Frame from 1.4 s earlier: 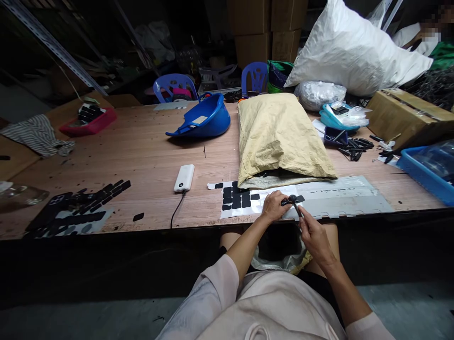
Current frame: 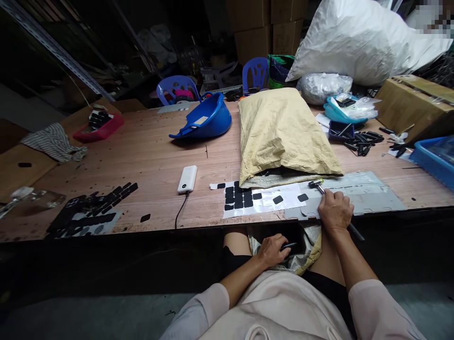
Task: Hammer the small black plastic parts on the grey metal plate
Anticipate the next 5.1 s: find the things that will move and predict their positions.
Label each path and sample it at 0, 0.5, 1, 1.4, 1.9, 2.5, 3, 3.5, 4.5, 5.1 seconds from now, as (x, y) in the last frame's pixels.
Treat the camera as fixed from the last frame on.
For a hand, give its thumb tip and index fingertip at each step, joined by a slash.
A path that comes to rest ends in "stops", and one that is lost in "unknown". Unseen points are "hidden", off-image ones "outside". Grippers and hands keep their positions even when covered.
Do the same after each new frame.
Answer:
small metal hammer: (336, 208) (335, 208) (334, 209) (334, 209) (320, 213) (313, 216) (321, 209) (335, 210) stops
small black plastic part: hidden hidden (273, 180) (293, 199) (293, 201) (293, 200) (293, 199) (293, 200) hidden hidden
left hand: (289, 251)/(288, 246) (276, 183)/(276, 180) (274, 184)/(273, 182) (290, 204)/(289, 201) (290, 204)/(290, 201) (290, 204)/(291, 201) (289, 204)/(290, 200) (289, 206)/(290, 200) (285, 251)/(289, 243) (277, 171)/(279, 172)
right hand: (324, 197)/(326, 192) (323, 197)/(325, 193) (323, 196)/(325, 192) (322, 197)/(325, 192) (318, 208)/(315, 202) (308, 212)/(303, 201) (317, 204)/(313, 195) (323, 197)/(322, 193) stops

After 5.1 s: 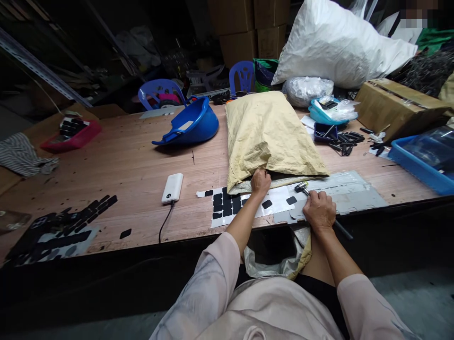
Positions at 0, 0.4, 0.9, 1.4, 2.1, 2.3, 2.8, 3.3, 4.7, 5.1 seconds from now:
small metal hammer: (322, 210) (321, 210) (322, 210) (322, 211) (315, 209) (307, 215) (303, 216) (308, 211) (327, 206) (326, 205)
left hand: (266, 174)/(268, 176) (265, 176)/(265, 177) (275, 205)/(276, 201) (283, 204)/(282, 200) stops
right hand: (310, 198)/(310, 196) (310, 197)/(310, 196) (310, 197)/(311, 195) (310, 197)/(311, 195) (311, 206)/(309, 203) (304, 212)/(301, 209) (301, 214)/(297, 206) (306, 208)/(302, 200) (315, 196)/(315, 192) (314, 196)/(315, 192)

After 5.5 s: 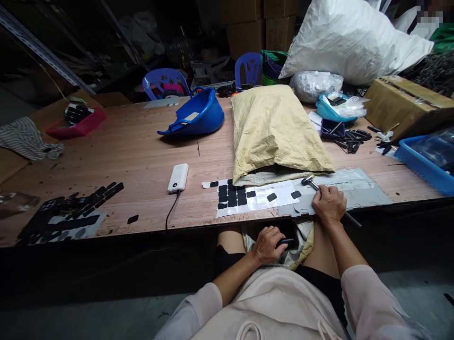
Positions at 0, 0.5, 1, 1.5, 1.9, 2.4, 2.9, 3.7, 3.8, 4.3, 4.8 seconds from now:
small metal hammer: (330, 202) (329, 202) (329, 201) (329, 202) (315, 206) (309, 209) (317, 200) (328, 195) stops
open woven sack with rolled rim: (285, 246) (285, 246) (285, 246) (285, 246) (285, 246) (285, 246) (285, 246) (285, 246) (285, 246) (279, 246) (276, 247)
small black plastic part: hidden hidden (273, 174) (289, 195) (289, 195) (289, 196) (289, 194) (296, 233) (287, 241) hidden hidden
left hand: (285, 245)/(284, 240) (284, 189)/(283, 187) (274, 178)/(273, 176) (286, 199)/(286, 195) (287, 199)/(286, 195) (287, 198)/(287, 195) (287, 198)/(287, 195) (288, 232)/(290, 227) (280, 242)/(281, 242) (282, 262)/(276, 261) (256, 264)/(258, 267)
right hand: (318, 191)/(319, 187) (318, 192)/(318, 188) (318, 192)/(318, 188) (318, 191)/(319, 186) (313, 204)/(310, 195) (306, 207)/(301, 196) (313, 199)/(308, 189) (315, 187)/(315, 183) (314, 187)/(315, 183) (314, 186)/(315, 182) (300, 239)/(309, 220)

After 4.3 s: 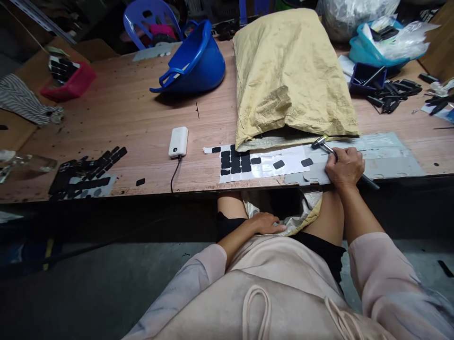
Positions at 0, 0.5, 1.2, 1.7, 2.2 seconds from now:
left hand: (285, 227)/(280, 225) (260, 226)/(262, 229) (277, 233)/(268, 240) (284, 230)/(283, 230) (282, 157)/(284, 155)
right hand: (330, 154)/(331, 150) (306, 208)/(319, 191) (331, 192)/(332, 187) (334, 191)/(335, 185) (344, 161)/(347, 155)

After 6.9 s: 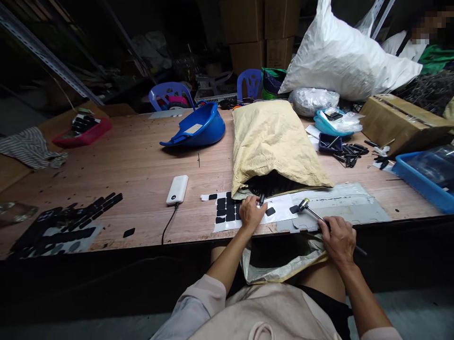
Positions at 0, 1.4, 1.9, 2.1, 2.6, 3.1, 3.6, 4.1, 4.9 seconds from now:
small metal hammer: (329, 227) (313, 233) (310, 232) (309, 231) (335, 222) (339, 219) stops
small black plastic part: (261, 200) (289, 213) (289, 212) (289, 213) (291, 213) (290, 216) hidden hidden hidden
left hand: (261, 203)/(260, 201) (289, 217)/(288, 212) (289, 216)/(288, 213) (289, 216)/(289, 212) (289, 217)/(288, 213) (290, 222)/(288, 218) (281, 260)/(283, 254) (271, 192)/(268, 193) (287, 216)/(287, 211)
right hand: (321, 220)/(323, 220) (312, 235)/(310, 223) (310, 234)/(306, 221) (307, 234)/(303, 220) (328, 217)/(326, 209) (330, 212)/(330, 206) stops

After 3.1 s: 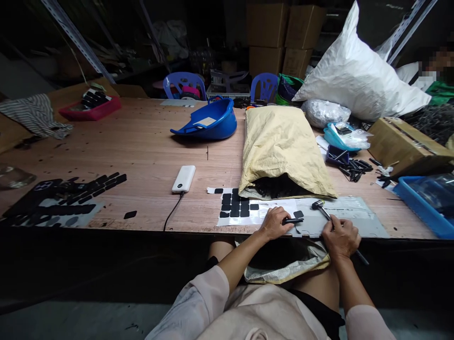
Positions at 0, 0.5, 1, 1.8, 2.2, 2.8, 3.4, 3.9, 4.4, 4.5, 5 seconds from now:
small metal hammer: (338, 230) (337, 230) (336, 231) (336, 229) (316, 235) (314, 235) (345, 232) (346, 229) stops
small black plastic part: hidden hidden hidden (291, 216) (290, 217) (291, 216) (292, 217) (292, 233) hidden hidden hidden
left hand: (291, 227)/(290, 223) (278, 263)/(280, 257) (276, 194)/(272, 196) (289, 221)/(289, 215) (289, 220)/(289, 215) (290, 220)/(290, 215) (290, 221)/(290, 216) (290, 239)/(290, 236) (280, 255)/(280, 254) (283, 231)/(282, 233) (274, 196)/(272, 198)
right hand: (331, 222)/(331, 217) (329, 224)/(330, 217) (329, 222)/(330, 216) (330, 222)/(330, 217) (314, 235)/(311, 222) (312, 236)/(307, 222) (336, 222)/(334, 215) (336, 218)/(336, 211) stops

